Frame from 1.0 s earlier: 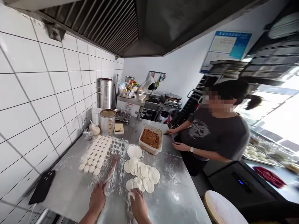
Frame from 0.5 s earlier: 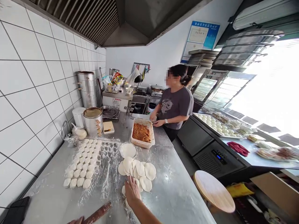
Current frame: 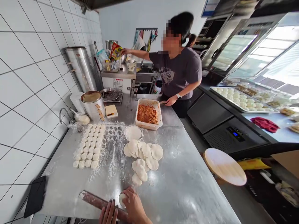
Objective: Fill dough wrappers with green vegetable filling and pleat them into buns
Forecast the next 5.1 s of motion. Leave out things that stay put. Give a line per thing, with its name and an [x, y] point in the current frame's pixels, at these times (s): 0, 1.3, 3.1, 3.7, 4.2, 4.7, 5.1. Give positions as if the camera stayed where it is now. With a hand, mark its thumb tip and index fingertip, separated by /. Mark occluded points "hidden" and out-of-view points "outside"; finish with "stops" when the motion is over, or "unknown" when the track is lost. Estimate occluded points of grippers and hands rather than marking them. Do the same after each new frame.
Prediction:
wooden rolling pin: [107, 207] [117, 192] [119, 199] [125, 189] [125, 210] [128, 194] [122, 209]
round dough wrapper: [123, 199] [130, 193] hidden hidden hidden hidden hidden
round dough wrapper: hidden hidden [134, 199] [137, 192] [140, 203] [145, 195] [135, 182]
left hand: [115, 213]/[122, 200] [130, 215]/[128, 193] [132, 212]/[133, 195] [138, 212]/[138, 192] [142, 220]/[142, 200] [146, 215]/[144, 194] outside/[133, 208]
right hand: [127, 197]/[122, 194] [133, 194]/[129, 194] [138, 196]/[135, 197] [141, 196]/[137, 194] [148, 197]/[143, 196] [152, 202]/[147, 196] [146, 183]/[143, 180]

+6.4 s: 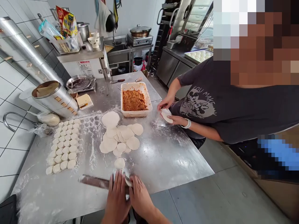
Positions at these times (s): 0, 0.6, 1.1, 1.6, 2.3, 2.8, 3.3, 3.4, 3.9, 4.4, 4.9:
wooden rolling pin: [108, 185] [111, 199] [115, 185] [115, 188] [116, 195] [113, 192] [114, 192] [118, 178] [115, 193] [117, 190] [120, 181]
round dough wrapper: [128, 182] [131, 186] [135, 179] [135, 181] [112, 141] stops
round dough wrapper: [121, 147] [121, 147] [121, 147] [121, 147] [124, 146] [128, 181] [130, 185] [131, 174] [130, 183] [134, 182] [135, 175]
left hand: [127, 194]/[125, 179] [134, 204]/[131, 188] [136, 197]/[133, 181] [136, 198]/[131, 180] [126, 197]/[129, 189] [129, 197]/[126, 182] [129, 193]/[129, 180] [132, 191]/[128, 174] [132, 197]/[130, 186] [134, 196]/[133, 183] [137, 194]/[133, 176]
right hand: [132, 181]/[127, 178] [136, 178]/[132, 179] [140, 180]/[135, 178] [139, 184]/[136, 183] [124, 153]/[121, 147] [132, 182]/[129, 182] [134, 179]/[129, 176] [133, 178]/[129, 177] [135, 174]/[132, 178] [139, 176]/[134, 176] [137, 179]/[134, 179]

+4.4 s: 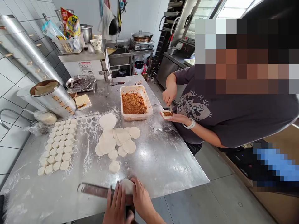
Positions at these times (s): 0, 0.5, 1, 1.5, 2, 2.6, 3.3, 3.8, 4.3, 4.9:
wooden rolling pin: [110, 194] [113, 184] [108, 195] [102, 193] [102, 198] [108, 183] [110, 191] [112, 185] [106, 193] [102, 183]
round dough wrapper: [128, 186] [129, 179] [109, 141] [109, 141] [109, 141] [109, 141] [109, 141] [109, 141] hidden hidden
round dough wrapper: [114, 167] [114, 167] [113, 167] [113, 176] [117, 190] [124, 179] [130, 184] [133, 180] [108, 140] [108, 140]
round dough wrapper: [113, 155] [113, 155] [113, 155] [113, 155] [113, 155] [113, 155] [113, 155] [113, 155] [113, 152] [119, 177]
left hand: [127, 201]/[127, 187] [130, 199]/[127, 180] [121, 201]/[121, 188] [119, 203]/[114, 186] [118, 201]/[116, 188] [126, 197]/[122, 180] [129, 199]/[128, 183] [133, 196]/[129, 178] [125, 197]/[121, 183] [122, 191]/[117, 174]
right hand: [134, 180]/[128, 180] [131, 183]/[128, 183] [117, 162]/[117, 156] [118, 180]/[114, 175] [120, 186]/[116, 185] [127, 181]/[123, 183] [136, 181]/[131, 179] [135, 184]/[133, 184] [114, 154]/[115, 149] [122, 178]/[120, 179]

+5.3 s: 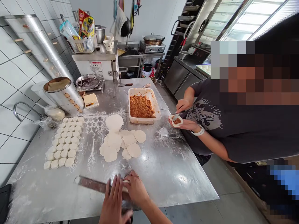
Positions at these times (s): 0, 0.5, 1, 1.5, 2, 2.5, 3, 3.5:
wooden rolling pin: [107, 189] [107, 204] [113, 185] [115, 188] [107, 196] [101, 197] [112, 179] [113, 197]
round dough wrapper: [125, 184] [130, 193] [135, 181] [136, 185] [111, 149] stops
round dough wrapper: [127, 154] [127, 154] [127, 154] [127, 154] [125, 150] [122, 191] [128, 177] [132, 189]
left hand: [125, 201]/[124, 184] [126, 205]/[128, 193] [135, 199]/[132, 182] [137, 202]/[134, 183] [124, 202]/[121, 186] [122, 192]/[120, 180] [129, 195]/[125, 176] [131, 201]/[132, 188]
right hand: [129, 184]/[126, 186] [137, 184]/[132, 186] [139, 187]/[135, 182] [138, 187]/[135, 187] [124, 156]/[120, 154] [127, 181]/[124, 181] [130, 182]/[127, 184] [137, 181]/[133, 184]

